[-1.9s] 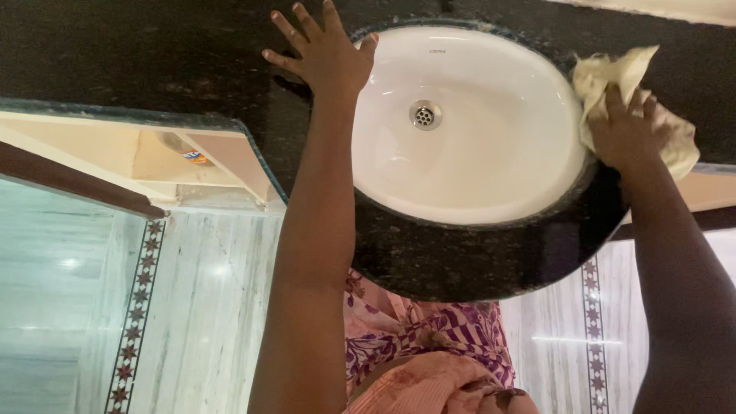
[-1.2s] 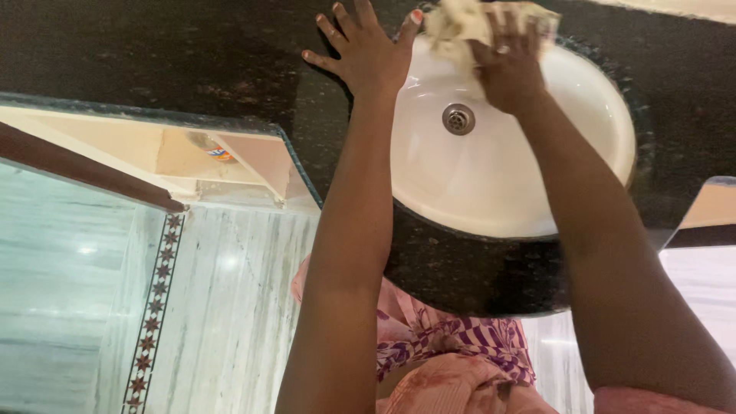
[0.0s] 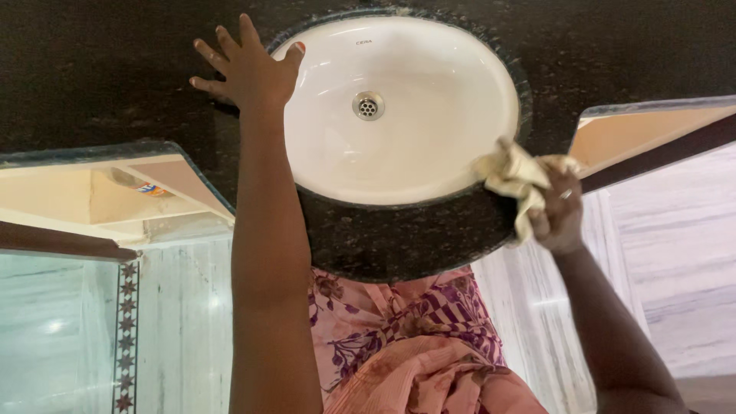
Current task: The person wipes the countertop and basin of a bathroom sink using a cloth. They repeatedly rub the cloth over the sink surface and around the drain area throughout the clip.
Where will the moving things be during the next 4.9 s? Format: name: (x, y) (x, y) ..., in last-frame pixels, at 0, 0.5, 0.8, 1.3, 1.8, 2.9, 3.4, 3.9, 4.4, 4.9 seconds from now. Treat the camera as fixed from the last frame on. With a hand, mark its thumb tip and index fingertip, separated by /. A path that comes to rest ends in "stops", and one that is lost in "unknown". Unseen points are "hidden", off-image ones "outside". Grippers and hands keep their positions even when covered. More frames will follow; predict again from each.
cream cloth with floral print: (523, 184) (497, 38) (493, 49) (459, 216) (243, 157) (237, 125) (445, 227) (343, 196) (378, 41) (479, 167)
left hand: (297, 49)/(242, 17) (292, 61)/(241, 27) (289, 59)/(238, 29) (363, 86)/(315, 11) (307, 160)/(260, 112) (292, 118)/(231, 93) (440, 214)/(407, 149) (291, 12)/outside (281, 41)/(214, 8) (295, 67)/(244, 40)
right hand: (534, 202)/(528, 171) (472, 5)/outside (482, 56)/(482, 16) (443, 230)/(442, 185) (248, 205)/(221, 162) (271, 178)/(244, 143) (426, 232)/(413, 196) (300, 175)/(274, 156) (370, 78)/(349, 40) (455, 198)/(462, 153)

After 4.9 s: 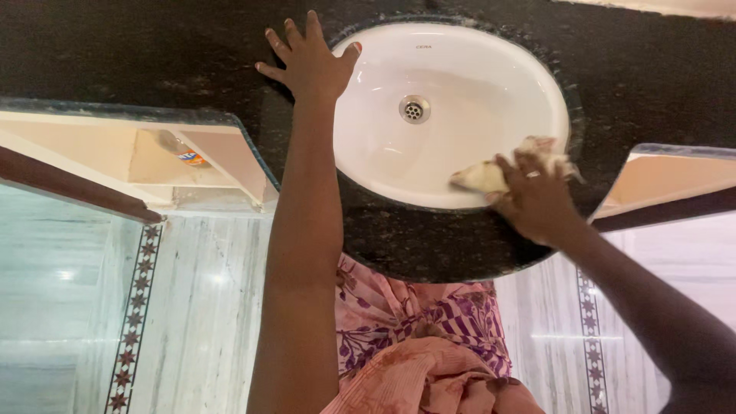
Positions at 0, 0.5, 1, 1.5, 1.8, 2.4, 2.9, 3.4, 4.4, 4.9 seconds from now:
cream cloth with floral print: (515, 170) (423, 194) (401, 106) (529, 173) (585, 82) (348, 22) (559, 90) (425, 199) (451, 166) (460, 154)
left hand: (353, 47)/(310, 14) (351, 49)/(299, 15) (368, 51)/(323, 15) (365, 59)/(327, 27) (367, 56)/(324, 26) (349, 30)/(296, 9) (348, 44)/(299, 10) (347, 49)/(308, 23) (374, 51)/(323, 15) (377, 51)/(335, 17)
right hand: (487, 197)/(499, 155) (443, 198)/(431, 186) (365, 136)/(367, 112) (528, 193)/(517, 180) (567, 90)/(587, 69) (344, 52)/(331, 24) (537, 123)/(555, 76) (420, 239)/(418, 200) (373, 109)/(354, 87) (464, 171)/(473, 138)

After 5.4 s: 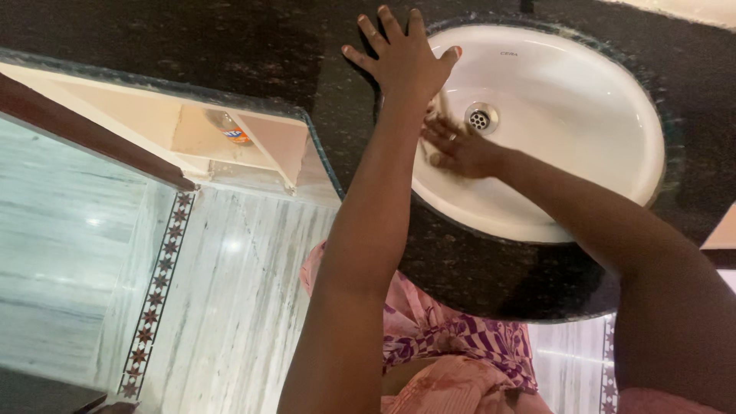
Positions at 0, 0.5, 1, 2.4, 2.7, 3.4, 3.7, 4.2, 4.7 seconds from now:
cream cloth with floral print: (436, 124) (500, 206) (700, 172) (659, 166) (491, 236) (342, 95) (325, 2) (328, 66) (425, 212)
left hand: (453, 53)/(412, 9) (446, 51)/(408, 7) (446, 54)/(409, 10) (424, 19)/outside (438, 32)/outside (399, 118)/(349, 61) (368, 10)/outside (366, 87)/(324, 51) (495, 260)/(457, 202)
right hand: (430, 161)/(421, 130) (502, 232)/(496, 202) (662, 198)/(704, 163) (622, 199)/(665, 167) (480, 286)/(524, 226) (343, 171)/(320, 115) (337, 74)/(313, 7) (342, 136)/(319, 70) (447, 279)/(436, 221)

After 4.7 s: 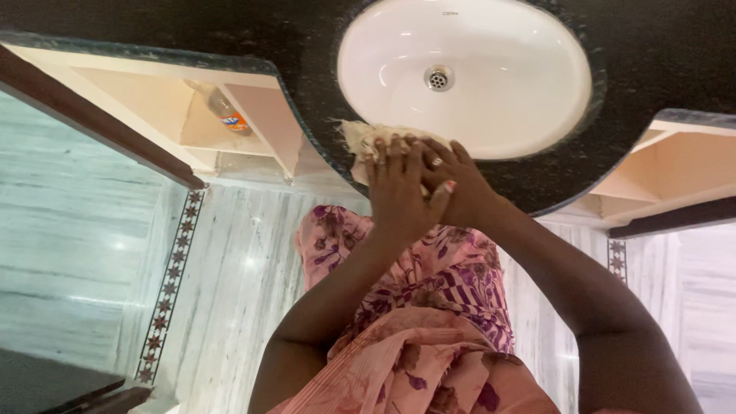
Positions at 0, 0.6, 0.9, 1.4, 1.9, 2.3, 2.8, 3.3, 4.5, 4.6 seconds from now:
cream cloth with floral print: (389, 149) (526, 189) (422, 167) (315, 72) (439, 172) (583, 139) (611, 18) outside (590, 108) (558, 138)
left hand: (449, 182)/(413, 137) (553, 268)/(547, 206) (441, 216)/(414, 161) (335, 59)/(306, 29) (473, 179)/(441, 133) (514, 124)/(505, 76) (398, 7)/outside outside outside outside
right hand: (414, 210)/(400, 161) (498, 222)/(515, 190) (398, 219)/(405, 163) (295, 108)/(296, 41) (426, 216)/(414, 163) (555, 154)/(574, 110) outside/(638, 0) outside/(445, 10) (547, 142)/(595, 114) (520, 170)/(558, 173)

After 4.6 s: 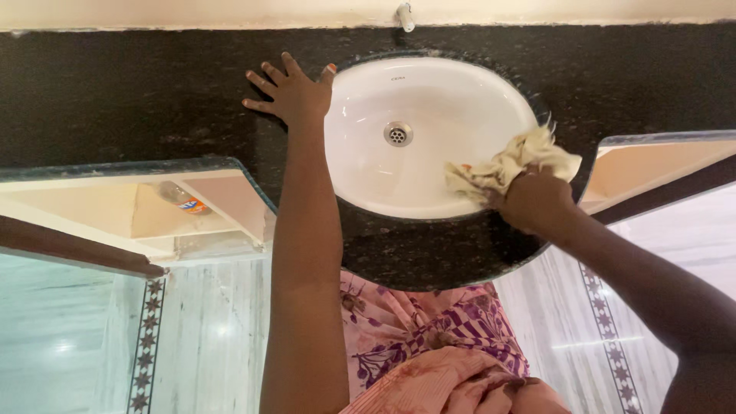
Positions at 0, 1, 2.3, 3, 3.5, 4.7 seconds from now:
cream cloth with floral print: (513, 166) (365, 149) (404, 158) (433, 149) (405, 124) (374, 174)
left hand: (331, 69)/(284, 54) (362, 85)/(336, 47) (369, 103)/(349, 92) (372, 106)/(350, 91) (371, 102)/(350, 89) (368, 100)/(348, 82)
right hand: (488, 200)/(520, 194) (369, 194)/(344, 173) (401, 182)/(379, 164) (428, 166)/(427, 165) (415, 139)/(398, 122) (377, 184)/(372, 182)

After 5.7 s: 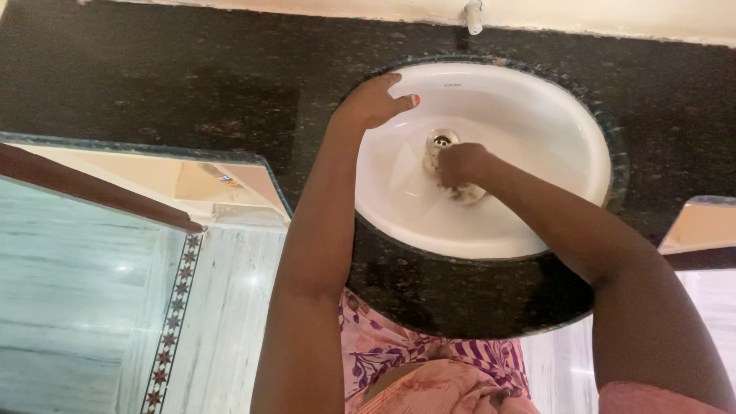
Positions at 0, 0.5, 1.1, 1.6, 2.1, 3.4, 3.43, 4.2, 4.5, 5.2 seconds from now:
cream cloth with floral print: (457, 179) (481, 169) (473, 187) (405, 165) (472, 195) (485, 194) (481, 200) (438, 201) (410, 155) (444, 189)
left hand: (417, 102)/(396, 74) (415, 102)/(394, 73) (418, 104)/(397, 77) (419, 103)/(398, 76) (419, 103)/(397, 75) (404, 95)/(376, 54) stops
right hand: (447, 186)/(451, 176) (472, 163)/(475, 158) (455, 183)/(450, 180) (424, 179)/(405, 156) (450, 197)/(454, 176) (462, 182)/(471, 179) (454, 191)/(465, 187) (423, 209)/(408, 190) (432, 173)/(410, 151) (436, 188)/(431, 169)

